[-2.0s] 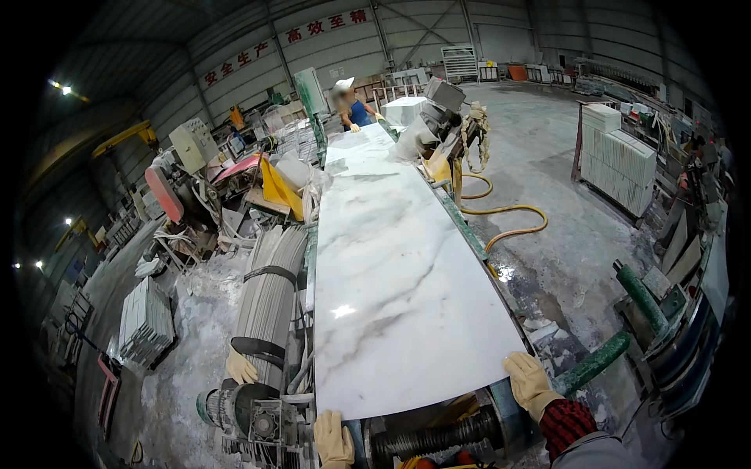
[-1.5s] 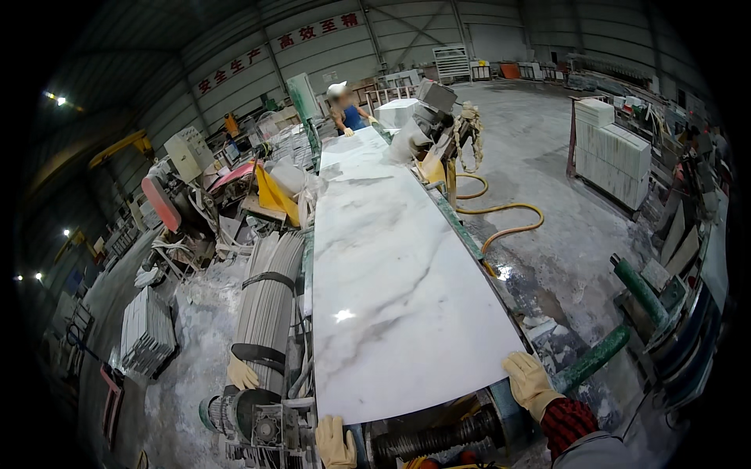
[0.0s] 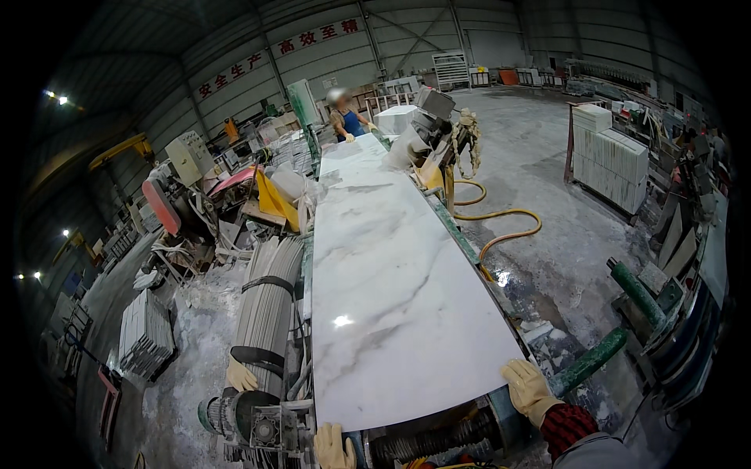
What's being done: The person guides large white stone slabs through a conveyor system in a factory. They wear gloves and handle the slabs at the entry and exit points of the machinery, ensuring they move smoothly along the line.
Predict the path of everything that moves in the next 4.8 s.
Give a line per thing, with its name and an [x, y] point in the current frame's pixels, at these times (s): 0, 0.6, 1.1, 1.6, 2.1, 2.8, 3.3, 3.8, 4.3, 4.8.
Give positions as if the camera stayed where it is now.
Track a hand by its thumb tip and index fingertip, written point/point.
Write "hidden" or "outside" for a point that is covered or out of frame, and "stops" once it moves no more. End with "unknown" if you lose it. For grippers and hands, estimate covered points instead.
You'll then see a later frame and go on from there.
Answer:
white marble slab: [406, 359] [406, 361] [406, 362] [407, 364] [406, 366] [408, 368] [409, 369] stops
left hand: [348, 440]/[336, 425] [349, 443]/[336, 428] [349, 445]/[336, 430] [349, 447]/[336, 432] [349, 449]/[337, 434] [351, 452]/[337, 436] [351, 454]/[338, 438] [352, 456]/[338, 440] [351, 458]/[339, 445] [350, 459]/[341, 450]
right hand: [512, 381]/[507, 372] [513, 383]/[508, 374] [514, 384]/[509, 376] [515, 387]/[509, 377] [515, 389]/[510, 380] [517, 390]/[512, 382] [517, 393]/[513, 385] [518, 394]/[514, 387] stops

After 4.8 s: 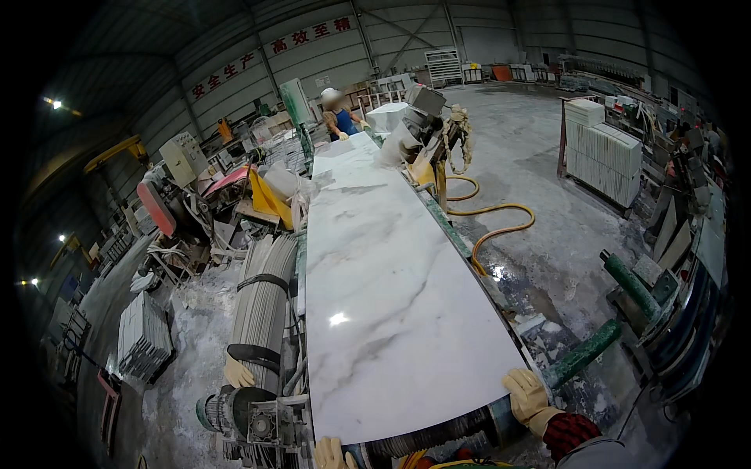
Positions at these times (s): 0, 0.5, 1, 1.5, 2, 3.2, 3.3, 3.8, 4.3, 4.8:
white marble slab: [405, 366] [406, 368] [409, 371] [412, 373] [421, 379] [431, 435] [427, 435] [535, 401] [681, 331] [682, 364]
left hand: [346, 453]/[337, 444] [338, 461]/[330, 456] [342, 458]/[335, 451] [346, 455]/[336, 443] [345, 454]/[337, 442] [403, 409]/[391, 396] [404, 414]/[388, 406] [416, 425]/[410, 424] [606, 359]/[598, 365] [639, 354]/[629, 361]
right hand: [514, 391]/[509, 382] [515, 393]/[510, 384] [517, 395]/[511, 386] [518, 396]/[513, 386] [448, 460]/[437, 452] outside outside [504, 456]/[499, 451] [679, 367]/[676, 363] [674, 395]/[681, 382]

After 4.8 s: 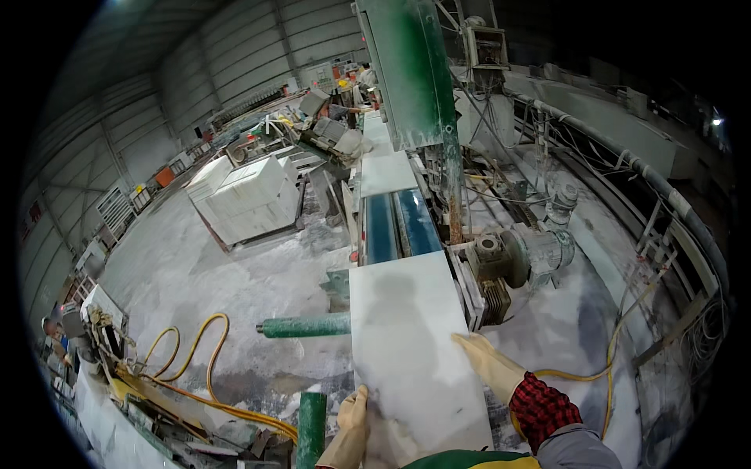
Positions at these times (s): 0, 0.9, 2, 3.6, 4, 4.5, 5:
white marble slab: [413, 358] [390, 265] [385, 220] [384, 232] stops
left hand: [360, 389]/[364, 395] [367, 359]/[366, 363] [374, 310]/[379, 313] outside outside unknown
right hand: [457, 351]/[448, 338] [458, 367]/[456, 353] [445, 299]/[432, 314] [379, 360]/[388, 375] outside outside outside

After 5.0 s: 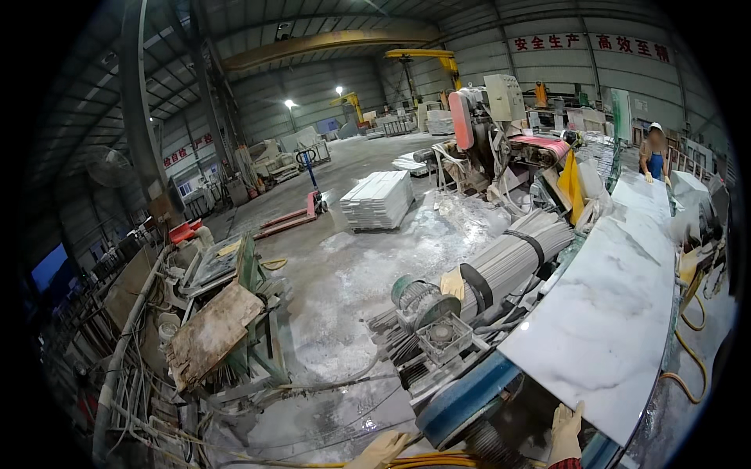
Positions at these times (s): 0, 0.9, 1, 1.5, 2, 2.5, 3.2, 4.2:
white marble slab with dark vein: [593, 369] [588, 362] [588, 362] [585, 363] [566, 392] [523, 438] [538, 455] outside
left hand: [407, 445]/[405, 432] [460, 422]/[472, 402] [460, 422]/[472, 401] [458, 423]/[471, 402] [469, 402]/[477, 390] [500, 421]/[514, 405] [514, 405]/[526, 388] [500, 403]/[498, 391]
right hand: [584, 403]/[572, 404] [582, 404]/[575, 403] [583, 404]/[576, 402] [583, 403]/[577, 401] [564, 435]/[557, 430] outside outside outside

